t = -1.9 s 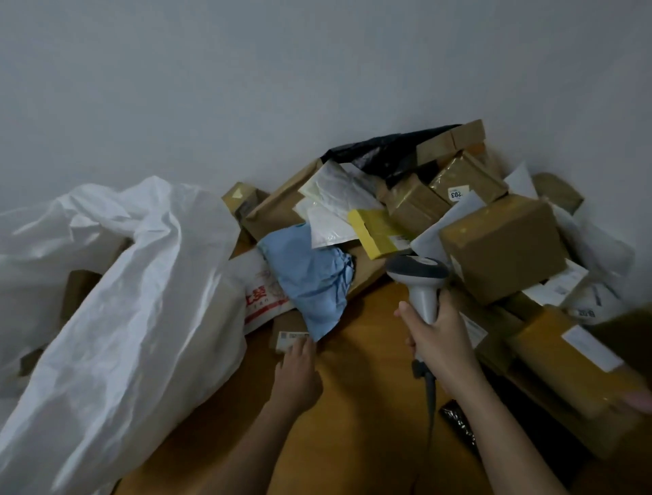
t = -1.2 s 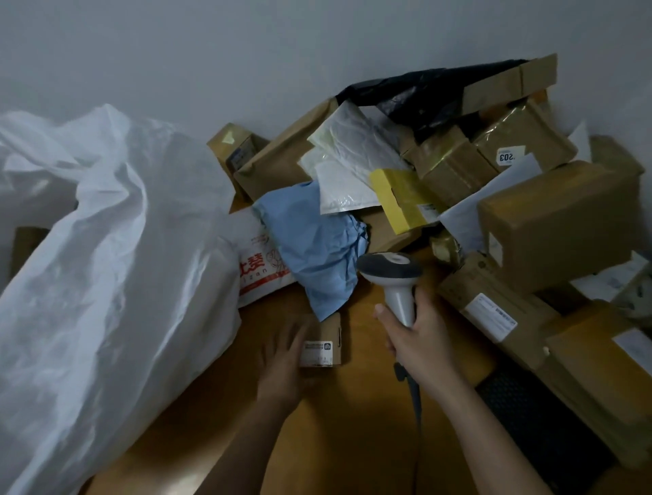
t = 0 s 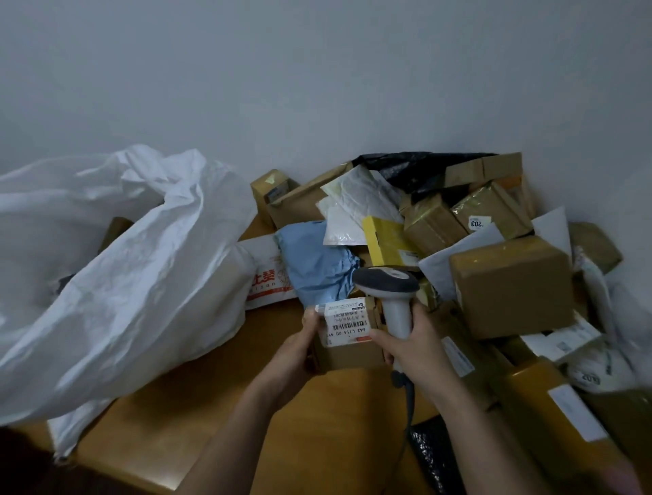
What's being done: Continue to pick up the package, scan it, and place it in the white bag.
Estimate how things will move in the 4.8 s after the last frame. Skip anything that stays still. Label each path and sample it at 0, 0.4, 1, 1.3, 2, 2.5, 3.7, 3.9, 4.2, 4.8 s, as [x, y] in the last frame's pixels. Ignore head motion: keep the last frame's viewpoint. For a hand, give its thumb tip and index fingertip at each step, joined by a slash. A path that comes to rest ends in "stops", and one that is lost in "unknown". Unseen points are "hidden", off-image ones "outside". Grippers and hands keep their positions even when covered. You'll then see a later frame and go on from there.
handheld barcode scanner: [393, 304] [395, 293] [413, 300] [428, 300] [426, 302] [440, 293] [400, 257] [414, 257] [413, 247] [425, 254]
small cardboard box with barcode label: [347, 333] [337, 312] [361, 356] [365, 327] [319, 287] [319, 274] [151, 218] stops
light blue plastic mailer: [316, 261] [316, 261] [316, 261] [316, 261] [316, 261] [316, 261] [316, 261] [316, 261] [323, 250] [321, 277]
left hand: [320, 312]/[341, 320] [316, 333]/[315, 319] [364, 338]/[353, 318] [359, 336]/[337, 303] [321, 318]/[313, 310] [320, 306]/[310, 296] [287, 272]/[290, 249] [304, 306]/[303, 283] [320, 284]/[295, 265] [322, 301]/[297, 288]
right hand: [365, 329]/[383, 306] [365, 308]/[383, 290] [382, 330]/[406, 293] [394, 315]/[414, 302] [428, 290]/[408, 311] [443, 279]/[419, 304] [401, 250]/[384, 265] [415, 251]/[397, 265] [415, 241]/[399, 254] [426, 247]/[409, 260]

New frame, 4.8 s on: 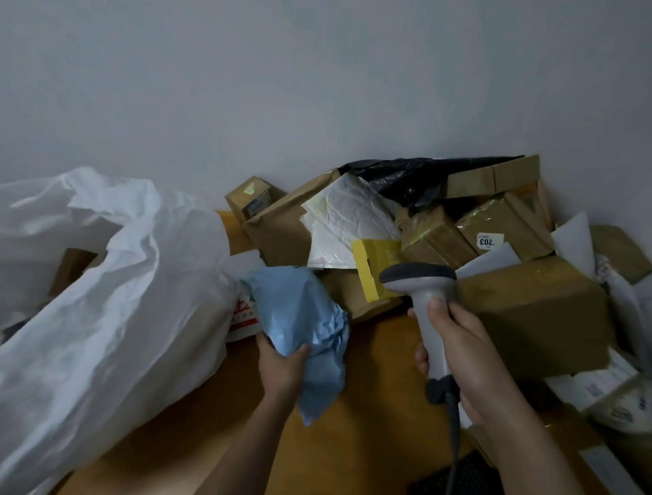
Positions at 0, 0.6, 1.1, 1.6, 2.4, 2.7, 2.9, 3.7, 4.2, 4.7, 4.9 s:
handheld barcode scanner: [428, 302] [425, 383] [432, 426] [416, 430] [414, 429] [437, 443] [451, 456] [340, 384] [267, 320] [395, 297] [419, 289]
light blue plastic mailer: [301, 329] [322, 454] [326, 443] outside [329, 411] [332, 403] [333, 399] outside [110, 262] [75, 273] [75, 273]
left hand: [308, 342]/[279, 327] outside/[303, 450] [333, 485]/[324, 436] [333, 481]/[281, 441] [309, 410]/[301, 400] [313, 408]/[303, 396] [311, 407]/[305, 398] outside outside [309, 360]/[317, 327] [300, 367]/[305, 335]
right hand: [429, 295]/[408, 308] [425, 378]/[409, 396] [430, 418]/[416, 433] [412, 422]/[400, 439] [415, 418]/[397, 442] [439, 431]/[418, 451] [456, 443]/[432, 468] [343, 386]/[307, 382] [268, 320]/[249, 325] [396, 295]/[375, 305] [418, 290]/[399, 302]

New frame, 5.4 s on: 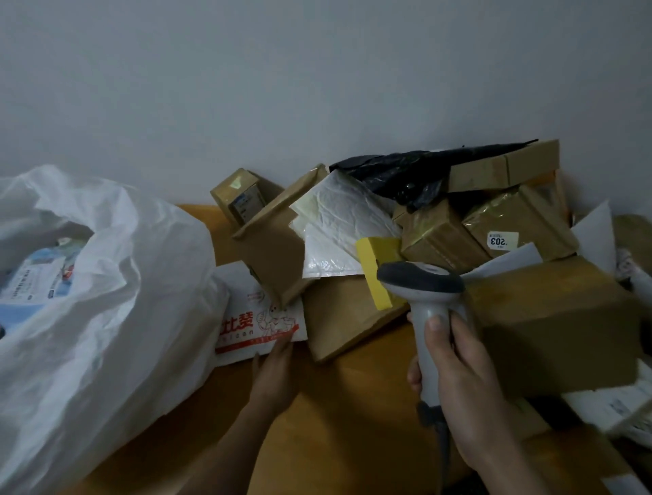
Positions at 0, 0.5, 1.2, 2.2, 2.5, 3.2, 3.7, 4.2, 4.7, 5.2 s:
handheld barcode scanner: [428, 309] [416, 347] [500, 462] outside outside outside outside outside outside outside
white mailer with red print: [257, 316] [279, 421] [306, 456] [325, 490] [332, 494] [322, 451] [322, 424] [329, 418] [339, 415] [324, 405]
left hand: [291, 370]/[292, 328] [338, 434]/[349, 391] [221, 477]/[171, 455] [286, 493]/[263, 473] outside/[278, 494] [275, 480]/[269, 476] [266, 458]/[265, 454] [275, 454]/[274, 448] [287, 452]/[284, 446] [263, 460]/[266, 439]
right hand: [433, 318]/[405, 317] [417, 351]/[392, 356] [507, 471]/[463, 460] outside outside outside outside outside outside unknown

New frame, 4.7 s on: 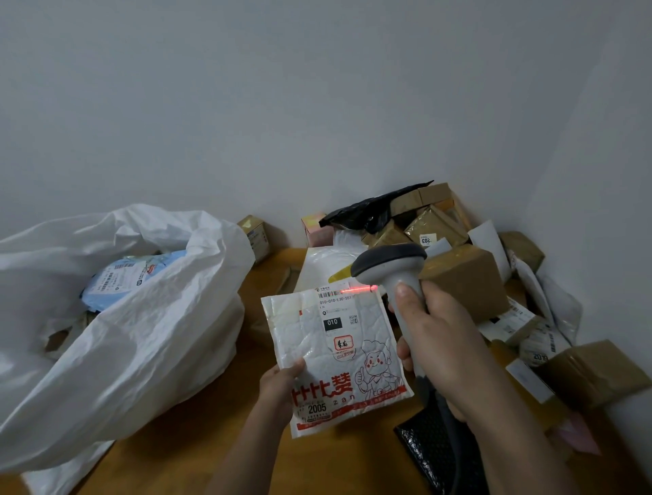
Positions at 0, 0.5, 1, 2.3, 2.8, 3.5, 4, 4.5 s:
handheld barcode scanner: [399, 286] [380, 276] [334, 264] [396, 257] [372, 262] [379, 274] [387, 316] [355, 359]
white mailer with red print: [336, 354] [328, 328] [47, 188] [135, 310] stops
large flat cardboard box with white label: [283, 284] [283, 284] [283, 284] [283, 284] [302, 273] [341, 291] [303, 389] [280, 426]
left hand: [305, 364]/[301, 368] [297, 337]/[295, 338] [37, 247]/[13, 241] [319, 345]/[310, 327] [322, 360]/[313, 344] [302, 360]/[306, 366] [249, 453]/[252, 451] [277, 469]/[272, 479]
right hand: [402, 279]/[392, 299] [381, 270]/[366, 293] [334, 265]/[317, 285] [396, 256]/[385, 271] [373, 262]/[365, 270] [379, 271]/[371, 279] [386, 311]/[375, 326] [353, 354]/[344, 368]

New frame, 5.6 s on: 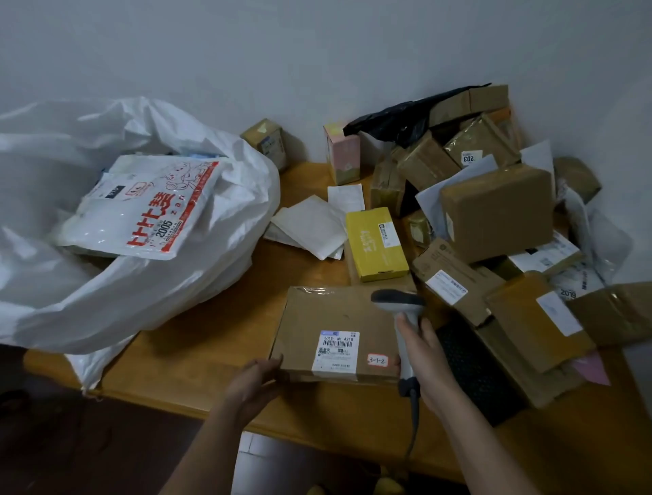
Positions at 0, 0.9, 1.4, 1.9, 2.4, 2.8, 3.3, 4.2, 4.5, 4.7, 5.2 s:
handheld barcode scanner: [403, 320] [459, 225] [507, 199] [392, 196] [407, 210] [477, 194] [474, 189] [445, 182] [444, 184] [448, 185] [475, 184]
large flat cardboard box with white label: [339, 333] [325, 231] [352, 209] [165, 154] [120, 205] [113, 219] stops
flat yellow box: [375, 243] [375, 243] [375, 243] [375, 243] [375, 243] [375, 243] [372, 245] [353, 238] [324, 242] [321, 248] [362, 213]
left hand: [282, 359]/[279, 365] [297, 280]/[285, 279] [320, 258]/[308, 255] [138, 216]/[137, 238] [156, 223]/[156, 219] [301, 235]/[303, 236] [382, 267]/[368, 244] [369, 241]/[353, 236] [327, 244]/[316, 226] [324, 258]/[310, 242] [364, 232]/[363, 226]
right hand: [398, 311]/[400, 310] [464, 212]/[444, 241] [518, 184]/[492, 222] [397, 183]/[377, 208] [408, 197]/[393, 220] [480, 187]/[461, 211] [478, 181]/[461, 202] [445, 178]/[432, 188] [445, 180]/[431, 196] [449, 181]/[436, 195] [453, 184]/[462, 189]

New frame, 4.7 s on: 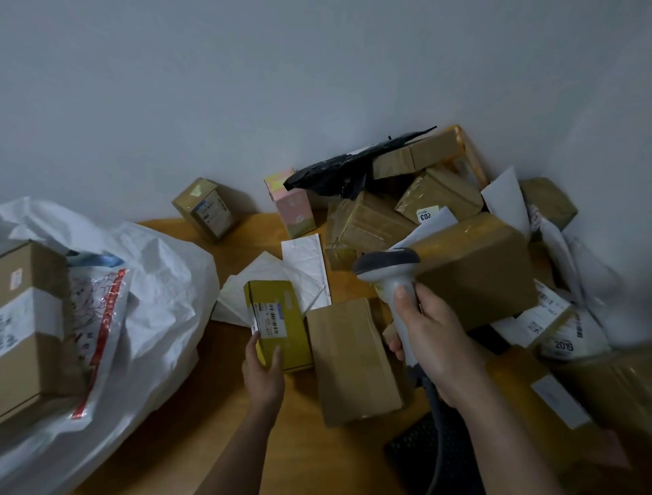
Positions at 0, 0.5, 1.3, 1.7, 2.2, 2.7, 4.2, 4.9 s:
handheld barcode scanner: [395, 287] [426, 292] [447, 288] [393, 325] [429, 338] [370, 355] [354, 262] [371, 260]
flat yellow box: [278, 325] [311, 296] [329, 314] [294, 307] [297, 309] [212, 314] outside hidden
white padded envelope: [252, 280] [252, 280] [252, 280] [252, 280] [252, 280] [252, 280] [252, 280] [285, 274]
left hand: [276, 352]/[258, 332] [309, 336]/[309, 322] [270, 324]/[276, 315] [261, 338]/[266, 329] [267, 342]/[267, 333] [188, 355]/[177, 331] [263, 315]/[270, 306] [283, 304]/[291, 302]
right hand: [394, 284]/[382, 300] [397, 299]/[413, 293] [415, 301]/[432, 293] [398, 314]/[379, 346] [436, 329]/[411, 364] [371, 346]/[354, 369] [352, 253]/[341, 267] [371, 256]/[361, 266]

